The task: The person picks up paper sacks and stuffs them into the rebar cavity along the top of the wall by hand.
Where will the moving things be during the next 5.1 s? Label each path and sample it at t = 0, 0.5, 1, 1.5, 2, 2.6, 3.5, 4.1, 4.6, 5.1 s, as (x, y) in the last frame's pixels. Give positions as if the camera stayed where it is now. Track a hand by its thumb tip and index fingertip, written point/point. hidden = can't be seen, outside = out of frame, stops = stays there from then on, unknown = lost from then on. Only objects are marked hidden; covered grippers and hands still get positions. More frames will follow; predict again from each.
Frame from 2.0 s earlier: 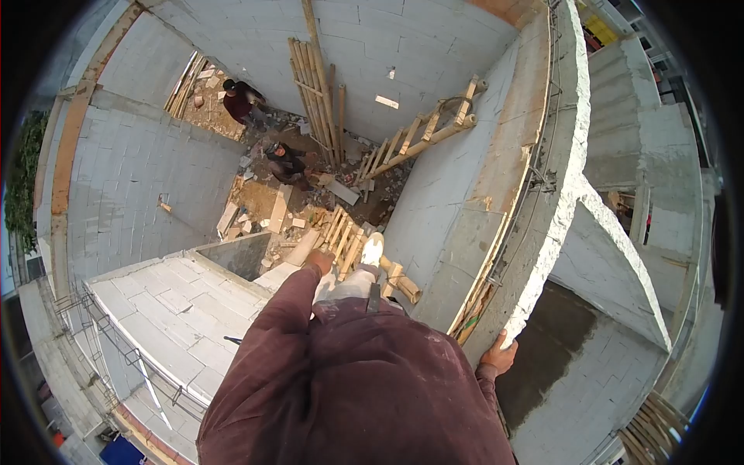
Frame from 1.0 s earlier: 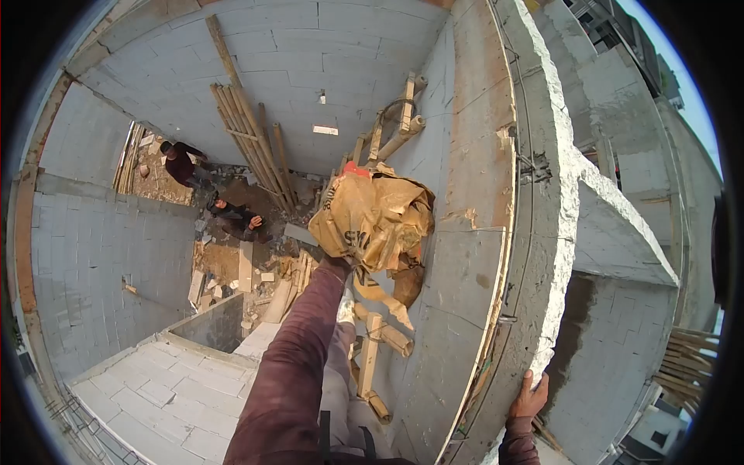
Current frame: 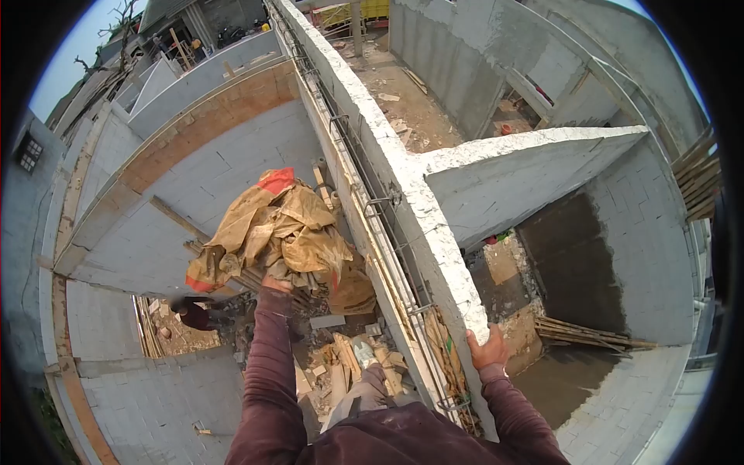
crumpled brown and red paper sack: (265, 230) (251, 34) outside (320, 60) (339, 87) (333, 76) (374, 159) (345, 115) (295, 66) (367, 180)
crumpled brown and red paper sack: hidden (352, 112) (335, 35) (376, 74) (389, 118) (350, 97) stops
left hand: (286, 262)/(284, 246) (308, 104)/(304, 68) outside (330, 69)/(323, 63) (311, 75)/(315, 75) (282, 67)/(287, 64) (406, 126)/(359, 88) (326, 60)/(327, 59) (238, 33)/(243, 0) (294, 113)/(298, 67)
right hand: (469, 333)/(488, 327) (471, 334)/(490, 329) (470, 333)/(490, 328) (469, 332)/(489, 327) (469, 332)/(489, 328) (469, 334)/(490, 327) (469, 333)/(488, 327) (471, 334)/(490, 327) (471, 336)/(491, 326) (389, 328)/(499, 184)

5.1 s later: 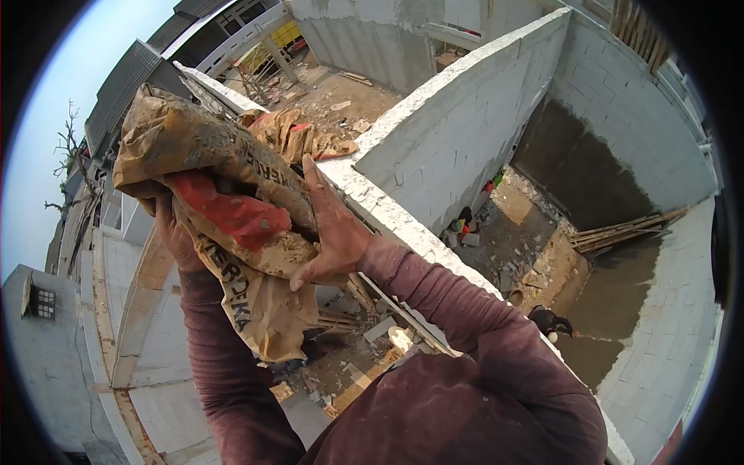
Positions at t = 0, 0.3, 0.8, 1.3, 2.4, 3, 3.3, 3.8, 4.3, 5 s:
crumpled brown and red paper sack: (227, 209) (285, 214) (318, 158) (326, 122) (317, 184) (321, 201) (330, 207) (323, 204) (343, 207) (339, 204)
left hand: (183, 198)/(176, 174) (248, 197)/(266, 169) (245, 206)/(252, 184) (345, 216)/(332, 206) (288, 178)/(280, 176) (310, 180)/(308, 174) (307, 179)/(310, 181) (314, 169)/(318, 173) (310, 174)/(308, 178) (305, 173)/(296, 180)
right hand: (295, 288)/(313, 157) (292, 276)/(304, 208) (322, 155)/(323, 127) (328, 118)/(323, 99) (325, 180)/(331, 174) (298, 176)/(303, 177) (292, 168)/(305, 178) (306, 169)/(312, 155) (385, 219)/(391, 188) (428, 262)/(444, 236)

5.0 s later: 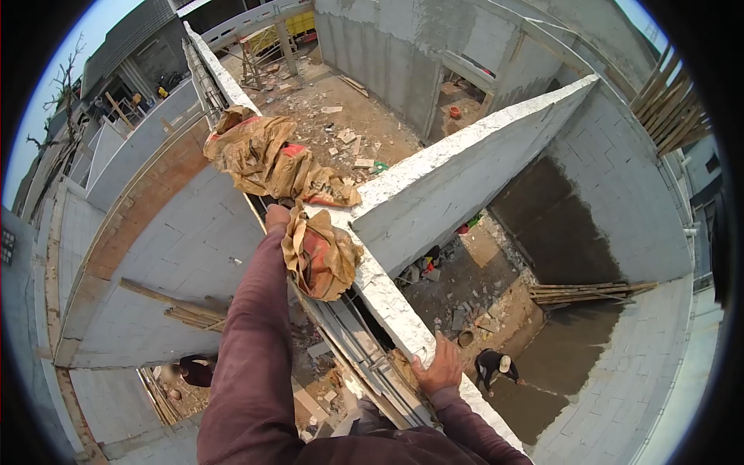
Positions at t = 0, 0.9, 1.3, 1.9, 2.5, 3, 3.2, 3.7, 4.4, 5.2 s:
crumpled brown and red paper sack: (320, 252) (327, 258) (337, 267) (325, 263) (326, 272) stops
left hand: (288, 206)/(274, 210) (323, 279)/(316, 274) (342, 296)/(342, 266) (339, 306)/(338, 292) (333, 297)/(345, 279) (337, 288)/(346, 280) (344, 286)/(346, 270) (329, 287)/(334, 271) (329, 290)/(344, 271) (345, 291)/(345, 275)

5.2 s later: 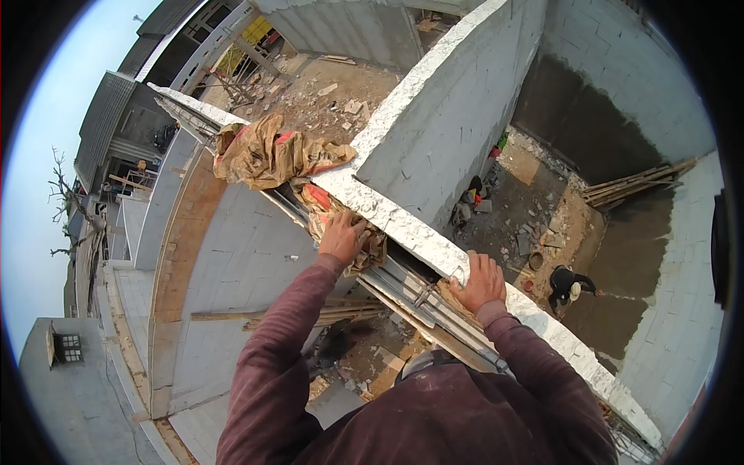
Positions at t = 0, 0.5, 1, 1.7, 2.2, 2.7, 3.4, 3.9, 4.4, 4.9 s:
crumpled brown and red paper sack: (343, 224) (339, 224) (338, 222) (344, 228) (346, 227) (338, 228) (271, 298) (212, 310) (160, 320) hidden
left hand: (367, 236)/(363, 222) (362, 244)/(365, 232) (370, 250)/(372, 235) (345, 218)/(315, 221) (333, 205)/(336, 218) (339, 230)/(338, 231) (217, 316)/(228, 303) unknown
right hand: (457, 279)/(473, 253) (457, 280)/(472, 255) (457, 280)/(473, 255) (456, 279)/(471, 254) (456, 280)/(471, 255) (456, 279)/(471, 254) (456, 279)/(472, 260) (419, 303)/(434, 265) (314, 334)/(332, 262) (405, 203)/(414, 198)

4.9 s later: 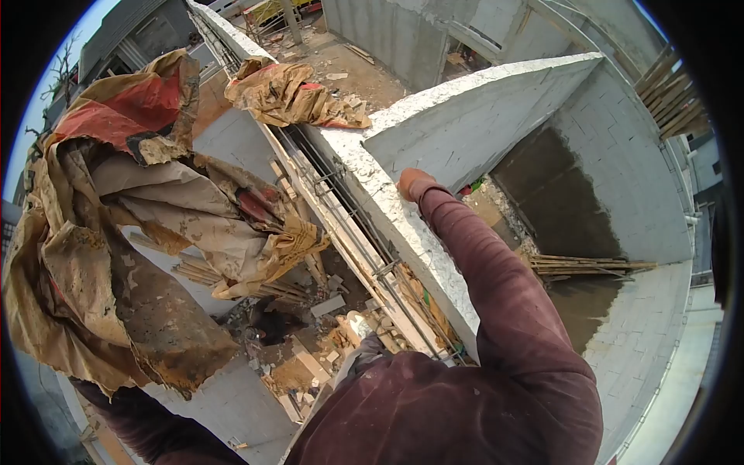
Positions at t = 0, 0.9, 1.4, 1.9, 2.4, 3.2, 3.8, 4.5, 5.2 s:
crumpled brown and red paper sack: hidden hidden hidden hidden hidden (324, 112) (343, 163) (350, 156) (349, 156)
right hand: (401, 181)/(408, 181) (404, 169)/(410, 172) (387, 156)/(392, 157) (402, 303)/(404, 299) (298, 253)/(330, 148) (419, 189)/(416, 173) (342, 247)/(364, 214) (368, 256)/(381, 231) (385, 259)/(396, 245)

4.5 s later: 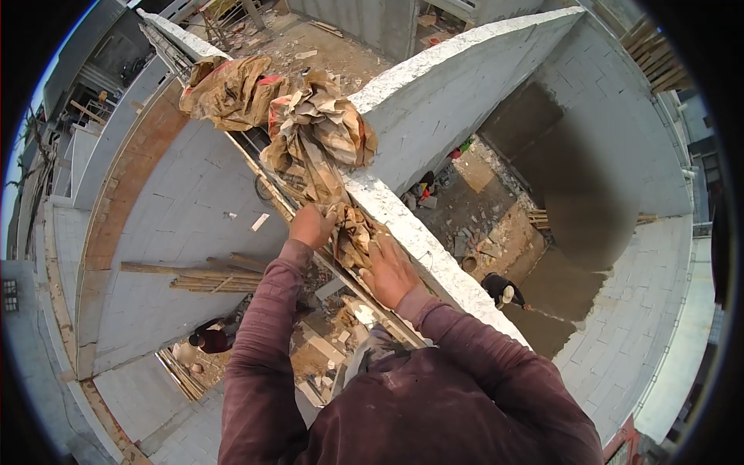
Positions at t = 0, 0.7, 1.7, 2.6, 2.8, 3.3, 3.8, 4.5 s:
crumpled brown and red paper sack: (323, 157) (323, 155) (326, 160) (326, 149) (326, 158) (328, 155) (320, 155) (307, 162)
left hand: (333, 217)/(318, 219) (350, 232)/(330, 220) (360, 233)/(357, 228) (318, 179)/(310, 163) (290, 184)/(272, 180) (299, 187)/(303, 174) (296, 190)/(297, 164) (295, 183)/(293, 166)
right hand: (360, 271)/(371, 240) (380, 264)/(390, 244) (371, 275)/(371, 258) (348, 242)/(366, 221) (340, 148)/(377, 100) (308, 185)/(316, 153) (299, 186)/(303, 185) (280, 170)/(297, 132)

